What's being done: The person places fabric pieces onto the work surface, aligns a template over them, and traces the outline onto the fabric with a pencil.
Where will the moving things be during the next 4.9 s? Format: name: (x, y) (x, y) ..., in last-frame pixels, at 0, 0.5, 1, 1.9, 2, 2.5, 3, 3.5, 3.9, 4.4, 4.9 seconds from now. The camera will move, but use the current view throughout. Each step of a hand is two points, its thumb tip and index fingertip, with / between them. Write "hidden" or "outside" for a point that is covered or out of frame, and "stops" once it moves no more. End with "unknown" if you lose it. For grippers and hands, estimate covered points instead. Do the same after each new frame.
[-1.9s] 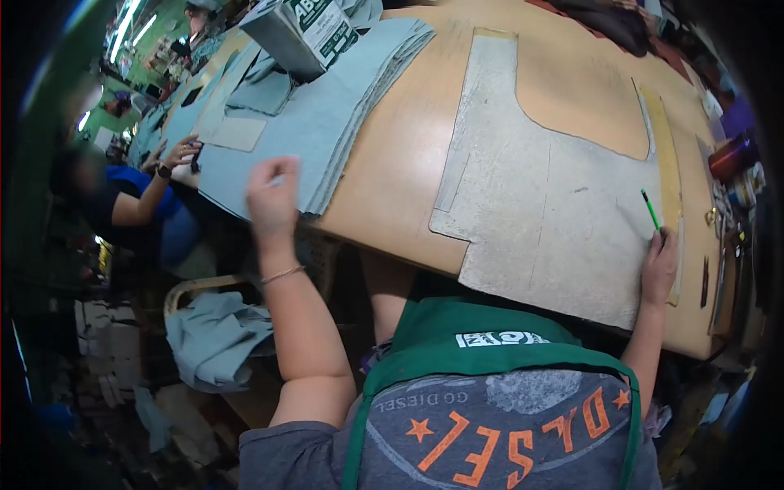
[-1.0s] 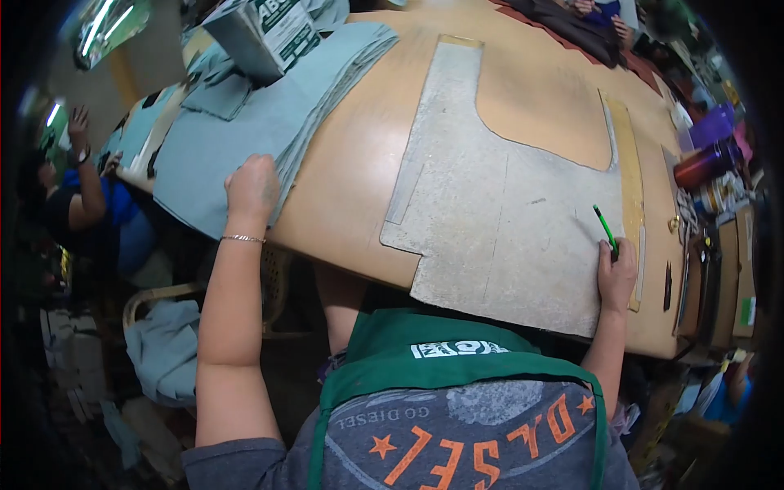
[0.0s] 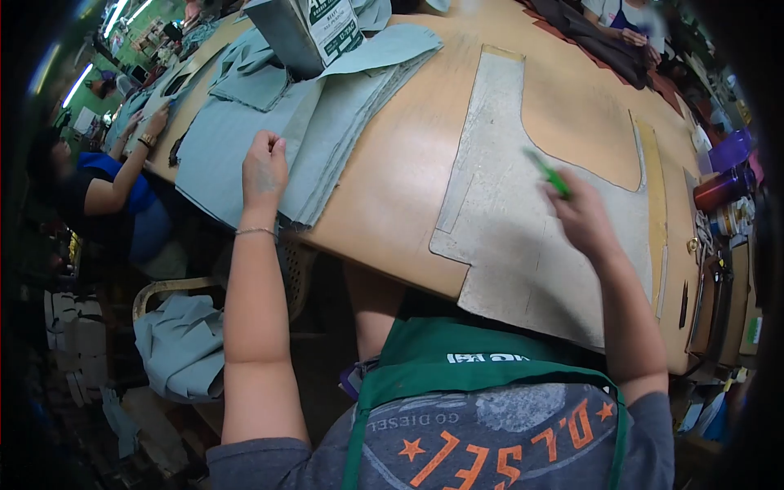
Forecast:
green pencil: (548, 173) (272, 92) (277, 48) (696, 248) (690, 278) (691, 296) (710, 322) hidden hidden (683, 226) (669, 267)
light blue U-shaped fabric piece: (270, 129) (233, 151) (237, 135) (503, 217) (530, 235) (588, 238) (612, 255) (641, 301) (624, 19) (579, 174) (576, 218)
left hand: (283, 140)/(278, 144) (305, 177)/(299, 168) (263, 143)/(256, 146) (252, 125)/(230, 124) (248, 129)/(230, 126) (430, 266)/(399, 246) (429, 207)/(447, 192) (380, 292)/(417, 205) outside (483, 149)/(474, 141) (490, 179)/(466, 167)
right hand: (546, 188)/(551, 187) (264, 128)/(284, 135) (256, 75)/(265, 85) (674, 258)/(667, 244) (673, 284)/(669, 278) (665, 305)/(667, 290) (687, 316)/(688, 292) (736, 319)/(739, 279) unknown

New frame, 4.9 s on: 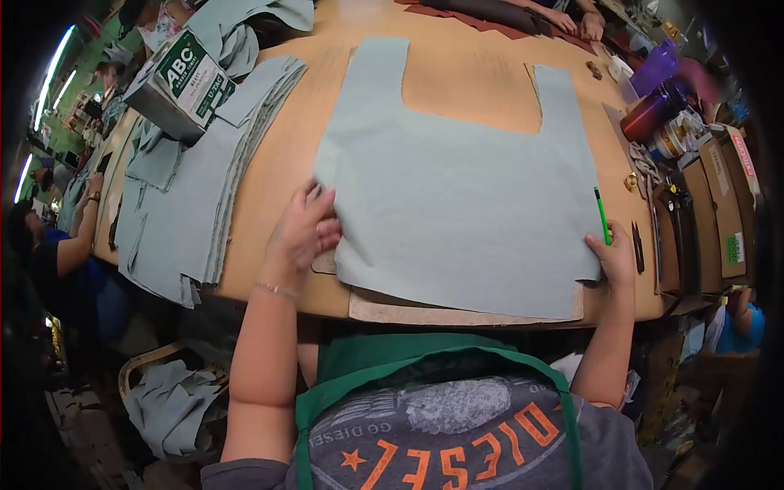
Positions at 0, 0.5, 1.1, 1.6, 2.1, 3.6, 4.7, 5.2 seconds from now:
green pencil: (603, 216) (601, 213) (589, 160) (534, 58) (524, 57) (621, 259) (681, 201) (733, 220)
U-shaped cardboard template: (429, 315) hidden hidden hidden hidden hidden (627, 200) (661, 124)
light blue U-shaped fabric piece: (459, 202) (459, 218) (469, 218) (447, 211) (446, 217) (458, 208) stops
left hand: (341, 197)/(329, 189) (320, 214)/(307, 208) (448, 236)/(446, 203) (546, 243)/(549, 204) (540, 235)/(544, 196) (538, 254)/(547, 211) (344, 204)/(316, 173) (358, 211)/(325, 172)
right hand: (588, 239)/(596, 225) (588, 234)/(600, 224) (593, 178)/(596, 180) (537, 72)/(537, 68) (533, 72)/(533, 65) (617, 264)/(621, 266) (648, 208)/(644, 190) (714, 193)/(715, 184)

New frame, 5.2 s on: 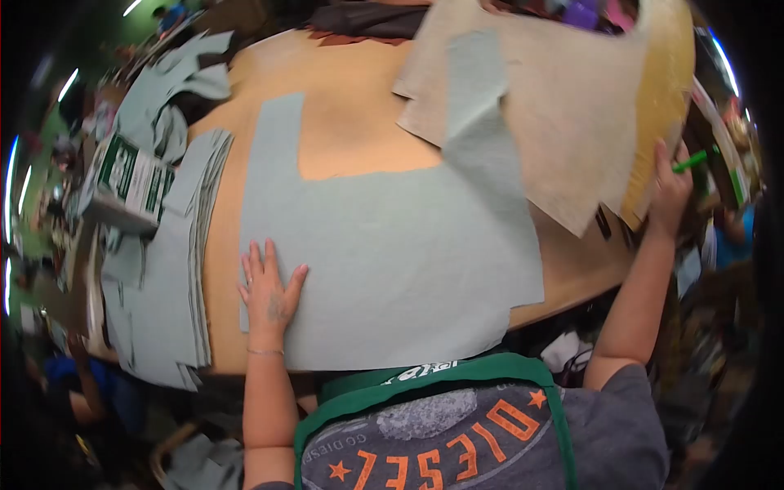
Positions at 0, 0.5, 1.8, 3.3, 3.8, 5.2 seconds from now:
green pencil: (691, 162) (680, 188) (572, 228) (527, 185) (530, 172) (520, 183)
U-shaped cardboard template: (570, 110) (580, 83) (377, 258) (373, 226) (378, 228) (395, 231)
left hand: (308, 271)/(270, 242) (461, 261)/(447, 211) (240, 285)/(229, 255) (261, 265)/(250, 257) (269, 270)/(257, 255) (283, 283)/(261, 246)
right hand: (662, 142)/(662, 130) (654, 145)/(659, 135) (549, 229)/(547, 215) (526, 201)/(535, 194) (528, 190)/(535, 189) (518, 201)/(534, 188)

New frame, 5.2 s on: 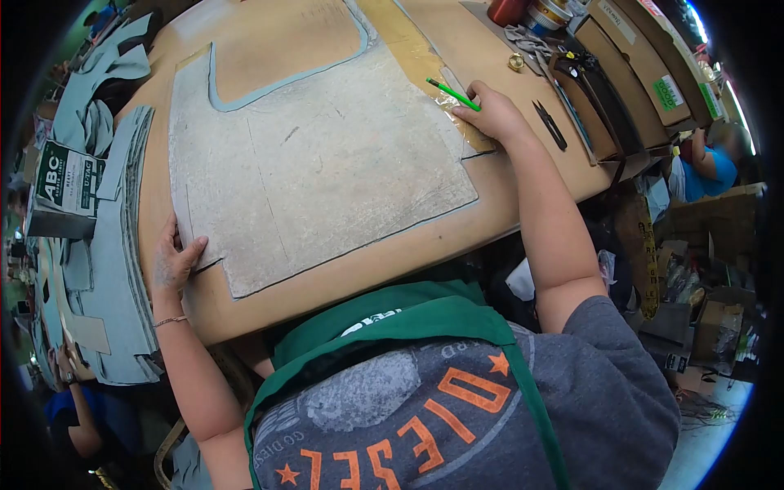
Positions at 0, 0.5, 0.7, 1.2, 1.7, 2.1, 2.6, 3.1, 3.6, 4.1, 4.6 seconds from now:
left hand: (206, 240)/(182, 208) (207, 243)/(187, 224) (207, 243)/(180, 215) (203, 235)/(176, 207) (202, 235)/(174, 208) (203, 236)/(176, 212) (203, 236)/(176, 206) (202, 237)/(176, 204) (203, 238)/(177, 205) (202, 239)/(174, 209) (200, 233)/(172, 212)

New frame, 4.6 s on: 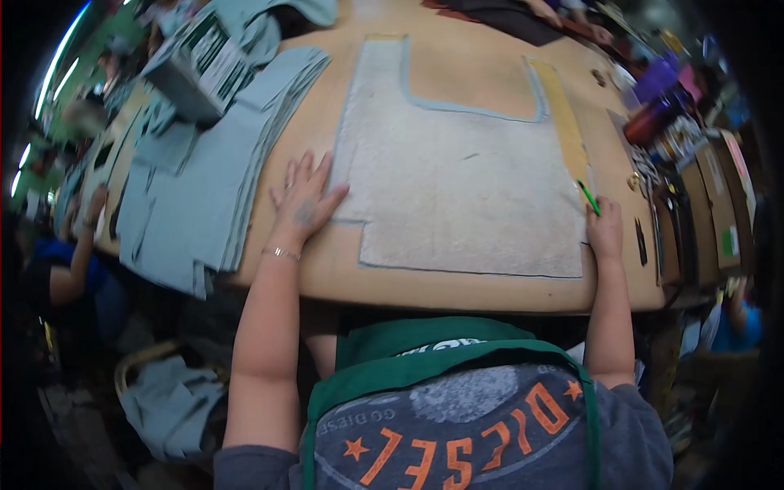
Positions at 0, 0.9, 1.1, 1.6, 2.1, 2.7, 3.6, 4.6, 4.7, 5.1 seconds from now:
green pencil: (589, 198) (361, 200) (364, 203) (365, 199) (417, 249) (466, 262) (591, 264) (537, 256) (590, 260) (640, 273)
left hand: (350, 191)/(325, 157) (337, 210)/(309, 158) (337, 210)/(309, 158) (338, 211)/(308, 158) (342, 210)/(317, 155) (447, 238)/(437, 173) (439, 239)/(433, 177) (370, 259)/(361, 187) (370, 259)/(361, 187) unknown
right hand: (590, 208)/(598, 199) (330, 214)/(334, 210) (333, 218)/(338, 215) (331, 216)/(338, 215) (375, 263)/(382, 258) (430, 273)/(437, 268) (560, 265)/(565, 260) (505, 270)/(508, 263) (561, 264)/(564, 261) (626, 267)/(627, 265)

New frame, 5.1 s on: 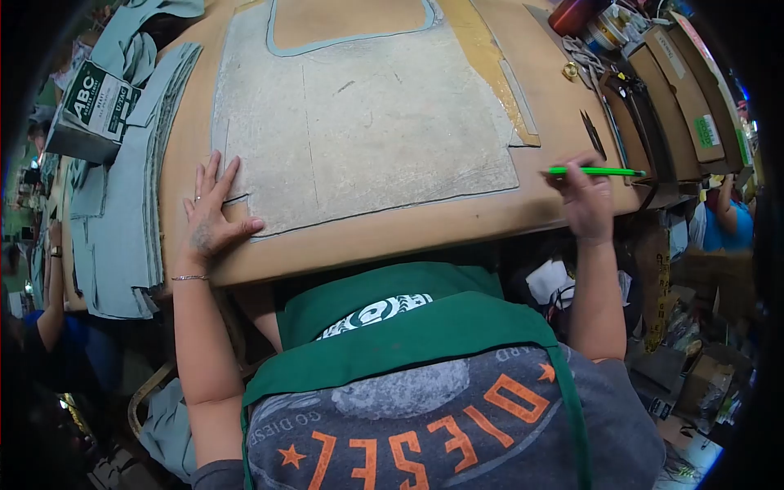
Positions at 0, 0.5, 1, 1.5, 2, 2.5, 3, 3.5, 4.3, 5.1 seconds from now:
green pencil: (593, 171) (379, 214) (327, 214) (601, 170) (482, 203) (547, 183) (534, 161) (223, 79) (189, 156) (223, 2)
right hand: (571, 166)/(572, 164) (340, 224)/(347, 214) (296, 233)/(303, 226) (577, 168)/(585, 163) (446, 207)/(451, 201) (515, 184)/(521, 184) (513, 156)/(509, 160) (207, 113)/(221, 105) (192, 190)/(203, 173) (217, 19)/(223, 14)

